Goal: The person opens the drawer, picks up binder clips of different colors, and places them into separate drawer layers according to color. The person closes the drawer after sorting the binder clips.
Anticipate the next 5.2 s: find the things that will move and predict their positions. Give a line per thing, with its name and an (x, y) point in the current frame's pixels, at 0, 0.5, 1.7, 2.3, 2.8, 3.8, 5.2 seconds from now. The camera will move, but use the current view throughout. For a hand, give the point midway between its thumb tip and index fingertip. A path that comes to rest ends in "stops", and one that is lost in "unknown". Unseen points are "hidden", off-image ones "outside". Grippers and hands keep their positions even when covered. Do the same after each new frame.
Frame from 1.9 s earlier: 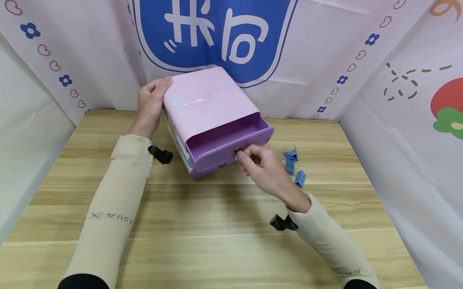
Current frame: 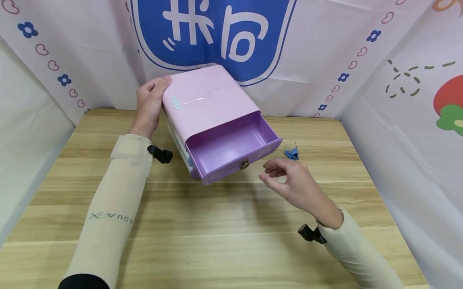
large blue binder clip: (302, 177) (302, 177) (300, 178) (302, 176) (305, 174) (306, 154) (271, 122)
right hand: (256, 174) (279, 168) (294, 174) (296, 172) (298, 169) (300, 149) (266, 117)

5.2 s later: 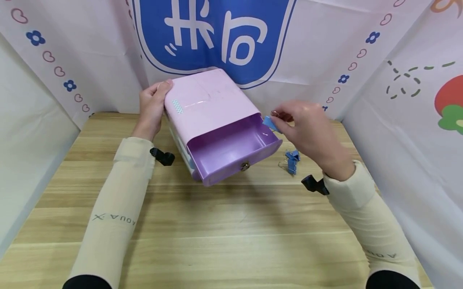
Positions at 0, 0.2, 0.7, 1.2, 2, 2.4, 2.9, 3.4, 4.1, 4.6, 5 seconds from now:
large blue binder clip: (271, 124) (261, 126) (253, 139) (248, 141) stops
right hand: (265, 119) (254, 122) (243, 133) (242, 132) (280, 130) (290, 139) (289, 154) (284, 161) (283, 164) (283, 163) (284, 156)

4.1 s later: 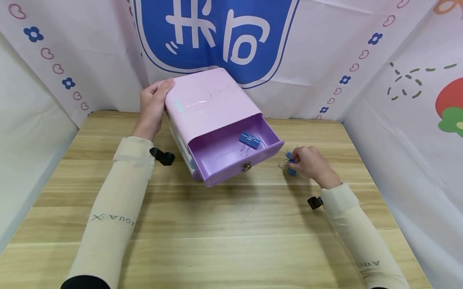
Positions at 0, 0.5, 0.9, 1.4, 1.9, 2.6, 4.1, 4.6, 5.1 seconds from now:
pair of blue binder clips: (292, 168) (292, 167) (293, 159) (298, 140) (298, 120) (273, 124) (228, 150) stops
right hand: (284, 164) (284, 164) (285, 157) (291, 138) (293, 116) (266, 121) (245, 133) (275, 130) (290, 137)

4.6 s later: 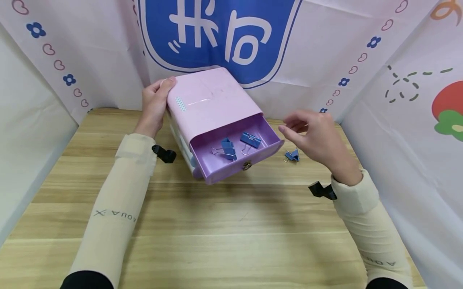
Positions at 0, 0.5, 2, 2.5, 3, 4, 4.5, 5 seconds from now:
medium blue binder clip: (295, 154) (295, 154) (296, 154) (300, 153) (306, 146) (306, 122) (289, 123) (267, 125)
right hand: (275, 129) (290, 137) (289, 159) (294, 156) (300, 146) (299, 124) (283, 124) (259, 126)

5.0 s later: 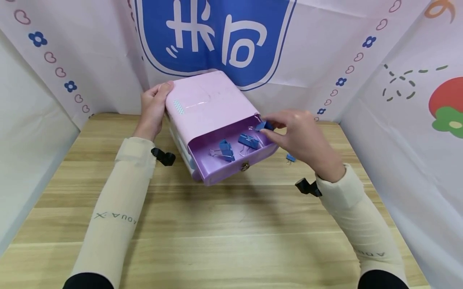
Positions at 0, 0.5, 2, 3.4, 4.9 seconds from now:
medium blue binder clip: (265, 126) (258, 134) stops
small blue binder clip: (291, 158) (291, 158) (291, 158) (290, 157) (293, 128)
right hand: (255, 127) (248, 125) (286, 139) (284, 156) (288, 127)

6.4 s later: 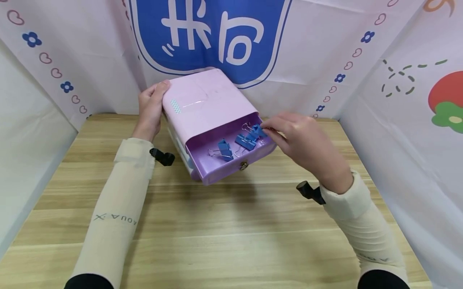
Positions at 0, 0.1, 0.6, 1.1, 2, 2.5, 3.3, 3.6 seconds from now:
small blue binder clip: (260, 131) (253, 133) (223, 142) (207, 150) (213, 167) stops
right hand: (256, 131) (250, 133) (222, 143) (204, 151) (232, 141) (253, 157) (237, 170) (239, 170)

